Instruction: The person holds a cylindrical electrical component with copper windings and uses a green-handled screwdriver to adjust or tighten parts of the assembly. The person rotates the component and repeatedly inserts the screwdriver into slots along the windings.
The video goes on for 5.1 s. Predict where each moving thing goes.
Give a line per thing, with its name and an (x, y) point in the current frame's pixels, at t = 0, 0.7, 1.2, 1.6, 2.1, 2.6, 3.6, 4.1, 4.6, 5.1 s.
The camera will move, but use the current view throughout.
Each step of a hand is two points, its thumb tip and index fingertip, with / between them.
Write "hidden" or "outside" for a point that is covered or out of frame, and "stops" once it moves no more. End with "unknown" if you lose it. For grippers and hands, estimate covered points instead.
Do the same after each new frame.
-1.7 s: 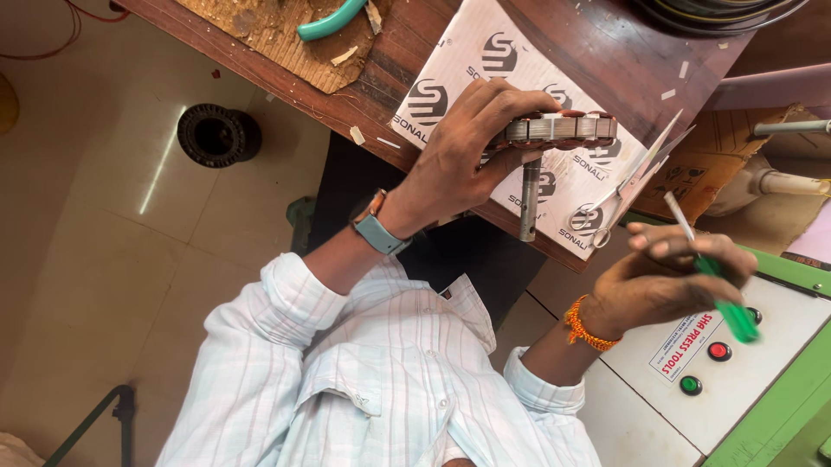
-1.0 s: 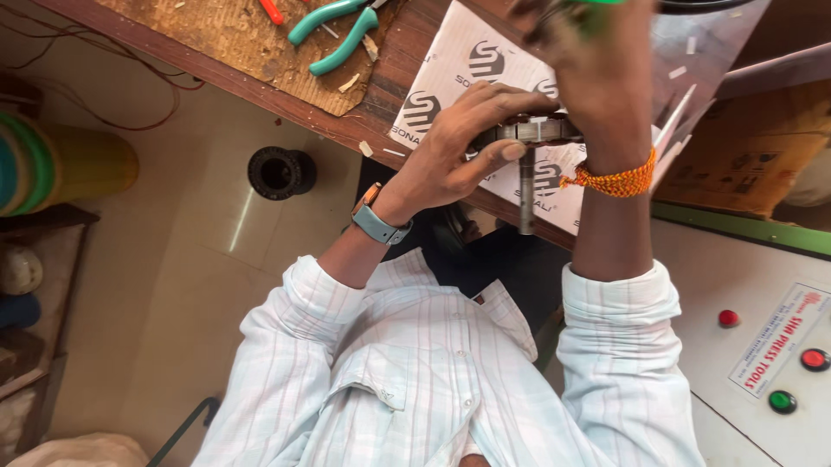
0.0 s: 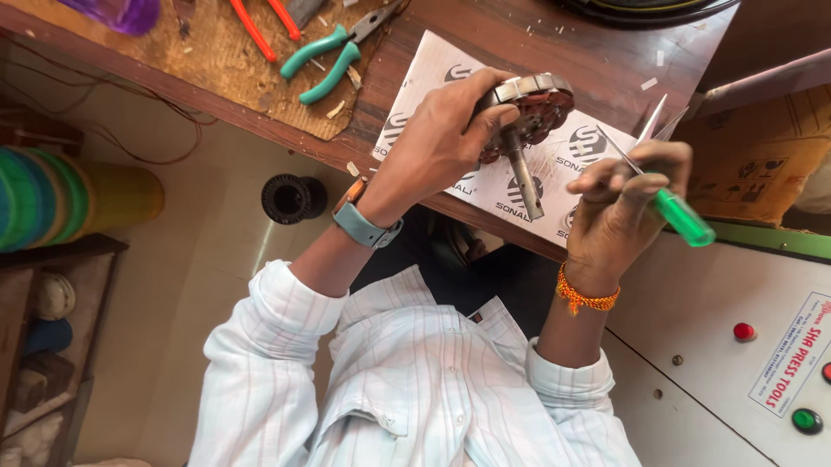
round motor stator with copper windings and shaft: (519, 114) (518, 117) (524, 119) (522, 118) (527, 120) (523, 121) (510, 123) (507, 124) (501, 122) (494, 127)
green-handled screwdriver: (660, 197) (625, 208) (605, 198) (600, 189) (599, 195) (593, 197) (538, 206) (536, 211) (529, 208) (494, 222)
left hand: (514, 110)/(512, 85) (514, 123)/(534, 46) (517, 137)/(542, 63) (516, 132)/(539, 64) (523, 138)/(550, 77) (521, 138)/(544, 72) (517, 129)/(539, 79) (512, 127)/(534, 81) (507, 120)/(527, 77) (501, 138)/(526, 94)
right hand: (658, 191)/(629, 163) (564, 174)/(584, 160) (545, 175)/(574, 169) (541, 167)/(569, 165) (549, 173)/(576, 169) (544, 176)/(575, 171) (528, 165)/(556, 172) (527, 167)/(555, 172) (524, 151)/(550, 163) (510, 166)/(529, 179)

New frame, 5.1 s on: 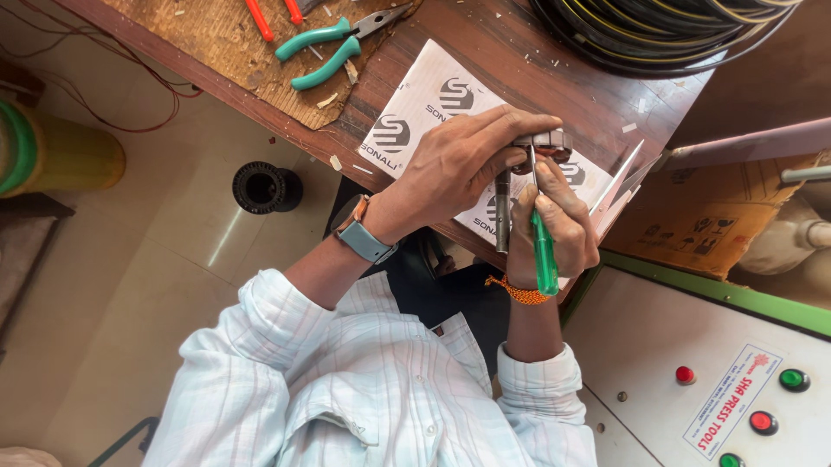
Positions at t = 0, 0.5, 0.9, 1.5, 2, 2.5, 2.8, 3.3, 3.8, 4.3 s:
round motor stator with copper windings and shaft: (517, 145) (503, 156) (499, 163) (502, 201) (496, 194) (607, 436) outside outside outside (513, 177)
green-handled screwdriver: (540, 223) (522, 230) (516, 265) (585, 118) (494, 106) stops
left hand: (522, 157)/(554, 118) (512, 165)/(542, 132) (502, 179)/(539, 118) (488, 233)/(516, 159) (482, 219)/(507, 184) outside outside outside (499, 426)/(524, 452) (495, 196)/(504, 155)
right hand: (526, 184)/(543, 199) (517, 189)/(532, 204) (504, 212)/(529, 226) (562, 142)/(579, 142) (511, 222)/(511, 183) (522, 386)/(544, 363) (550, 436)/(583, 418) (566, 462)/(612, 450) (543, 371)/(596, 345) (510, 198)/(547, 164)

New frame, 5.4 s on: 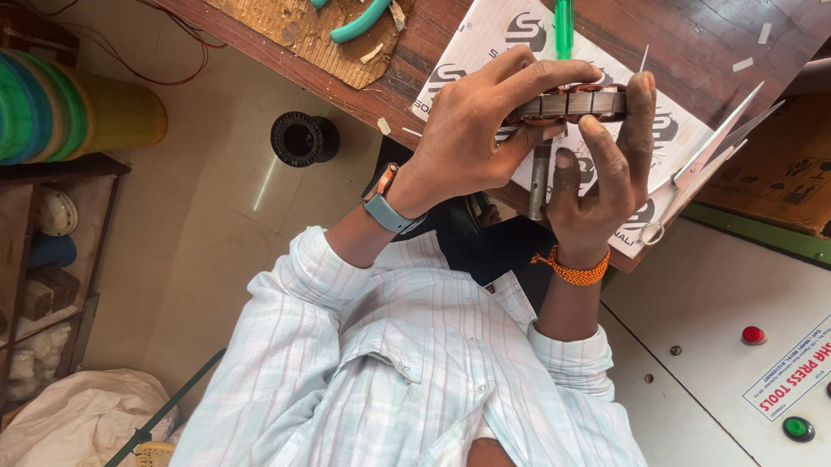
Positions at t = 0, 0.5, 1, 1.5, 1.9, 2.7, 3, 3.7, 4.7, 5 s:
round motor stator with copper windings and shaft: (561, 105) (567, 108) (558, 95) (563, 100) (561, 99) (576, 96) (578, 97) (575, 104) (550, 112) (558, 105)
left hand: (558, 127)/(592, 68) (564, 128)/(595, 63) (560, 114)/(595, 59) (559, 118)/(591, 72) (561, 113)/(579, 67) (567, 114)/(589, 60) (572, 114)/(593, 65) (571, 122)/(588, 73) (545, 136)/(548, 93) (535, 105)/(550, 84)
right hand: (560, 147)/(585, 118) (602, 147)/(599, 124) (591, 120)/(594, 114) (589, 143)/(600, 117) (617, 130)/(632, 109) (597, 108)/(611, 93) (601, 111)/(611, 97) (605, 113)/(616, 104) (553, 120)/(596, 78) (552, 111)/(593, 78)

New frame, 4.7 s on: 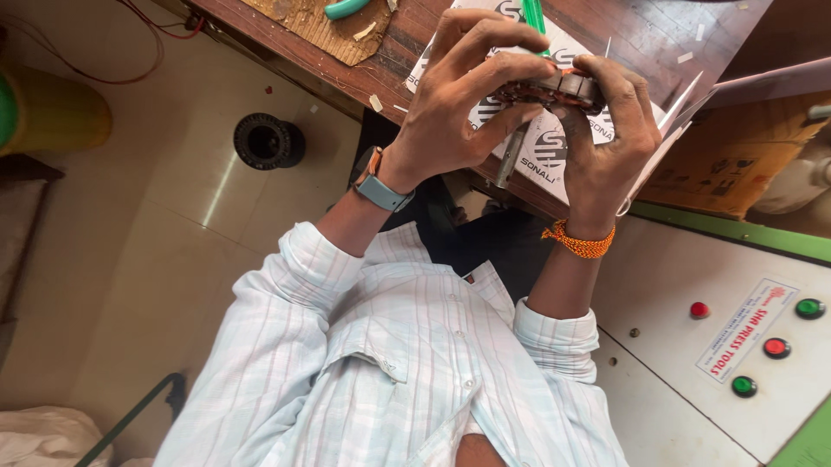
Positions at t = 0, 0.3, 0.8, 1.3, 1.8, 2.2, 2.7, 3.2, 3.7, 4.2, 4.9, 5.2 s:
round motor stator with copper windings and shaft: (545, 88) (553, 81) (562, 78) (564, 84) (556, 101) (548, 111) (556, 99) (543, 101) (539, 92) (532, 62) (536, 76) (541, 74)
left hand: (540, 111)/(548, 65) (533, 79)/(549, 56) (542, 81)/(558, 58) (536, 89)/(560, 61) (540, 73)/(549, 52) (559, 60)/(569, 38) (574, 66)/(583, 23) (533, 137)/(555, 55) (526, 126)/(534, 74) (525, 86)/(525, 30) (512, 95)/(532, 35) (522, 97)/(527, 34)
right hand: (547, 96)/(585, 57) (545, 88)/(583, 56) (552, 87)/(590, 55) (554, 95)/(587, 65) (543, 109)/(578, 80) (535, 122)/(568, 89) (531, 115)/(640, 61) (524, 120)/(623, 51) (525, 114)/(604, 44) (584, 96)/(607, 73) (541, 93)/(590, 36) (544, 93)/(579, 46)

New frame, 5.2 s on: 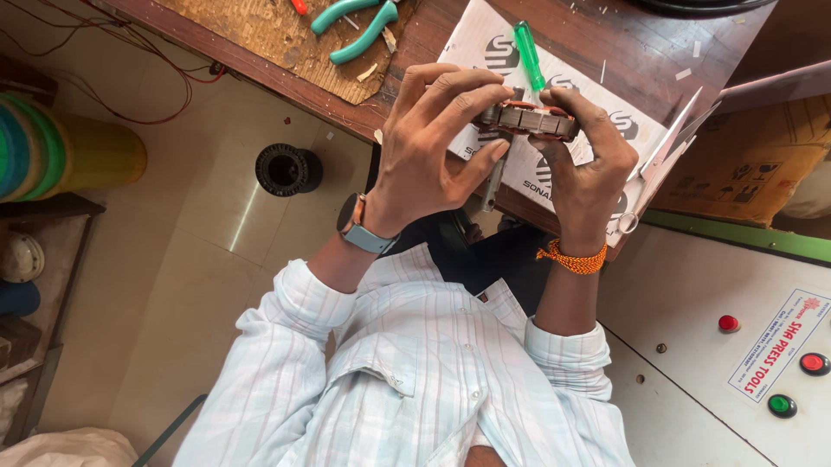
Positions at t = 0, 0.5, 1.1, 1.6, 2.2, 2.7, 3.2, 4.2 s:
round motor stator with copper windings and shaft: (522, 119) (525, 122) (518, 121) (519, 110) (531, 107) (541, 108) (560, 88) (556, 102)
green-handled screwdriver: (535, 75) (535, 75) (529, 65) (661, 59) (629, 155) (543, 163) (567, 183) (569, 188)
left hand: (504, 143)/(502, 88) (524, 136)/(513, 96) (518, 141)/(509, 93) (520, 129)/(514, 82) (526, 121)/(518, 87) (544, 122)/(554, 74) (546, 109)/(571, 59) (556, 126)/(596, 66)
right hand: (528, 135)/(560, 89) (523, 133)/(555, 89) (562, 92)/(539, 85) (648, 83)/(670, 61) (653, 126)/(627, 114) (565, 140)/(530, 134) (593, 147)/(567, 128) (571, 145)/(557, 122)

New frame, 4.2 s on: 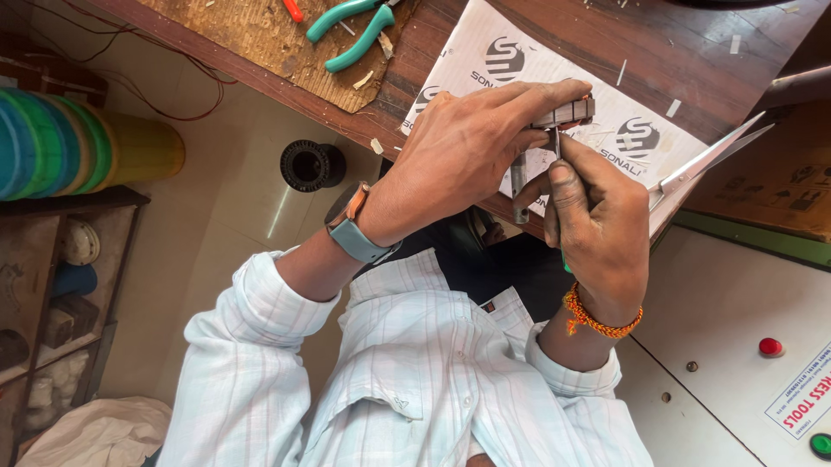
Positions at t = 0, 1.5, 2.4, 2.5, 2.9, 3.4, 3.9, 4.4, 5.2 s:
round motor stator with copper windings and shaft: (539, 114) (514, 139) (495, 154) (501, 151) (494, 160) (494, 170) (494, 162) (499, 136) (499, 129)
green-handled screwdriver: (562, 201) (647, 217) (603, 46) (601, 53) (605, 43) stops
left hand: (541, 139)/(582, 76) (525, 170)/(543, 52) (513, 209)/(540, 82) (512, 209)/(527, 80) (504, 218)/(498, 74) (506, 223)/(492, 70) (508, 206)/(509, 64) (519, 163)/(520, 91) (509, 145)/(513, 92)
right hand: (556, 161)/(544, 134) (617, 154)/(609, 153) (576, 89)/(578, 93) (600, 48)/(595, 65) (552, 134)/(548, 117) (532, 167)/(519, 157) (552, 180)/(552, 162) (541, 170)/(549, 171) (487, 191)/(484, 183)

